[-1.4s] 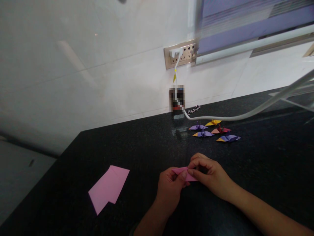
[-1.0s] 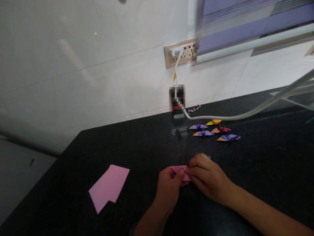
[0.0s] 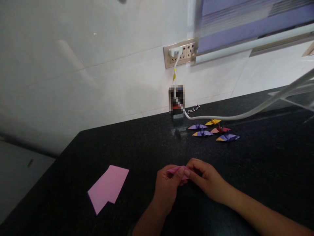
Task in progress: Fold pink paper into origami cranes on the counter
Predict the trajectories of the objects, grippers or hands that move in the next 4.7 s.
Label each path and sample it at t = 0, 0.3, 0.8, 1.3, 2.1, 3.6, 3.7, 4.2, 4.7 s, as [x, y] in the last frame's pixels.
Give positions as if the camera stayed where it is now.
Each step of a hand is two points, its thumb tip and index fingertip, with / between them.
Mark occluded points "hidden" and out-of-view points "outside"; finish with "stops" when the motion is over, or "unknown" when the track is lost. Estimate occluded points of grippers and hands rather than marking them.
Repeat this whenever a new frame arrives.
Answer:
folded pink origami paper: [181, 172] [181, 172] [184, 176] [183, 174] [183, 165] [185, 166] [183, 165] stops
left hand: [185, 168]/[187, 171] [184, 168]/[185, 172] [184, 170]/[187, 176] [185, 171]/[184, 174] [183, 167]/[182, 172] [182, 170]/[180, 162] [181, 169]/[183, 167] [184, 172]/[185, 165] [187, 173]/[190, 166]
right hand: [186, 171]/[187, 178] [186, 171]/[189, 178] [187, 173]/[189, 181] [188, 172]/[189, 179] [193, 170]/[187, 168] [189, 168]/[188, 167] [188, 173]/[185, 170] [189, 171]/[185, 170] [191, 169]/[186, 171]

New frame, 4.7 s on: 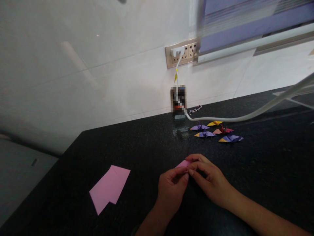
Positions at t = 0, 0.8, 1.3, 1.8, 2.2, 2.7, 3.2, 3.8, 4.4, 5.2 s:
folded pink origami paper: [184, 165] [188, 167] [187, 167] [186, 168] [185, 165] [186, 177] [188, 181] [184, 175] [180, 178] [181, 178]
left hand: [189, 174]/[192, 167] [186, 171]/[187, 172] [186, 172]/[182, 172] [184, 171]/[175, 163] [184, 169]/[187, 170] [184, 173]/[186, 178] [186, 175]/[188, 182] [184, 170]/[186, 174] [185, 173]/[188, 176] [185, 174]/[189, 178]
right hand: [193, 171]/[188, 173] [188, 168]/[188, 162] [187, 170]/[188, 163] [188, 172]/[188, 163] [186, 175]/[187, 165] [187, 173]/[190, 179] [186, 175]/[187, 178] [188, 184]/[182, 179] [188, 184]/[182, 189] [189, 183]/[186, 188]

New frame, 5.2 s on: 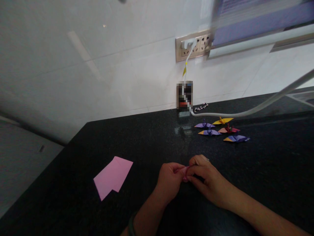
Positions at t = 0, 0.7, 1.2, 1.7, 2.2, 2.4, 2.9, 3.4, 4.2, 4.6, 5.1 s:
folded pink origami paper: [184, 172] [186, 170] [188, 170] [188, 168] [190, 165] [190, 165] [191, 166] [191, 167] [193, 167] [192, 170] [193, 173]
left hand: [189, 168]/[192, 173] [191, 166]/[193, 167] [190, 165]/[194, 166] [195, 173]/[197, 165] [194, 170]/[196, 161] [194, 169]/[197, 161] [195, 170]/[194, 160] [193, 172]/[194, 161] [189, 167]/[191, 169] [193, 169]/[193, 170] [193, 172]/[193, 173]
right hand: [192, 177]/[189, 182] [192, 172]/[190, 174] [193, 171]/[190, 169] [194, 169]/[192, 168] [194, 172]/[192, 160] [193, 170]/[191, 162] [193, 171]/[191, 162] [195, 168]/[192, 162] [195, 169]/[193, 168] [194, 170]/[191, 169] [196, 173]/[194, 176]

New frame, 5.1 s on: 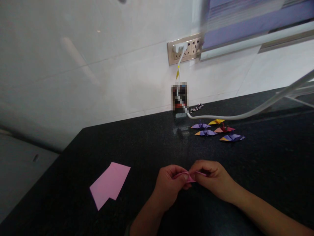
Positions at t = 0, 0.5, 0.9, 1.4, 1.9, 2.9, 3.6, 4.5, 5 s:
folded pink origami paper: [189, 176] [189, 176] [189, 171] [190, 173] [189, 175] [188, 174] [189, 169] [185, 171] [184, 168]
left hand: [190, 175]/[190, 175] [186, 171]/[190, 174] [189, 172]/[190, 172] [190, 174]/[193, 175] [189, 173]/[192, 176] [184, 171]/[185, 174] [189, 172]/[190, 172] [186, 169]/[189, 175] [187, 169]/[189, 170]
right hand: [193, 175]/[191, 179] [194, 174]/[190, 179] [190, 172]/[189, 173] [193, 171]/[192, 177] [193, 172]/[192, 178] [191, 169]/[192, 175] [191, 167]/[189, 168] [189, 169]/[189, 175] [191, 170]/[189, 173]

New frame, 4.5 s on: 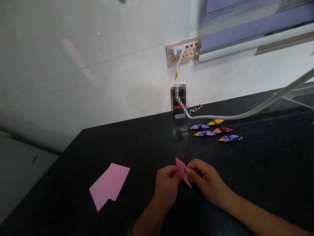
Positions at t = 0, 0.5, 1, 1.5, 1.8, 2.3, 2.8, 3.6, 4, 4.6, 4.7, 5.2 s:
folded pink origami paper: [184, 172] [183, 168] [182, 169] [183, 168] [182, 167] [181, 166] [181, 166] [181, 165] [181, 167] [183, 168] stops
left hand: [185, 169]/[188, 175] [185, 169]/[188, 171] [188, 172]/[189, 171] [187, 172]/[189, 169] [188, 173]/[188, 167] [183, 173]/[184, 166] [183, 173]/[184, 164] [183, 173]/[184, 166] [183, 173]/[185, 168] [185, 171]/[187, 167] [186, 171]/[186, 170] [185, 170]/[185, 168]
right hand: [188, 170]/[188, 176] [190, 170]/[188, 173] [190, 171]/[188, 174] [190, 169]/[189, 173] [190, 172]/[188, 174] [189, 175]/[184, 174] [190, 171]/[184, 169] [189, 173]/[183, 170] [189, 173]/[183, 171] [190, 173]/[185, 173] [189, 172]/[186, 174] [190, 170]/[184, 172]

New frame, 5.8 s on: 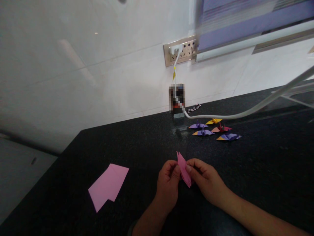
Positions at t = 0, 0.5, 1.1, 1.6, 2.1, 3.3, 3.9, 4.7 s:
left hand: [180, 167]/[184, 167] [184, 169]/[185, 167] [180, 167]/[184, 171] [179, 166]/[181, 165] [185, 170]/[185, 170] [186, 172]/[188, 172] [181, 170]/[180, 166] [179, 165]/[184, 172]
right hand: [188, 168]/[184, 172] [187, 167]/[184, 169] [187, 170]/[186, 177] [186, 167]/[185, 170] [187, 168]/[188, 166] [189, 172]/[187, 174] [187, 169]/[188, 163] [183, 174]/[183, 173]

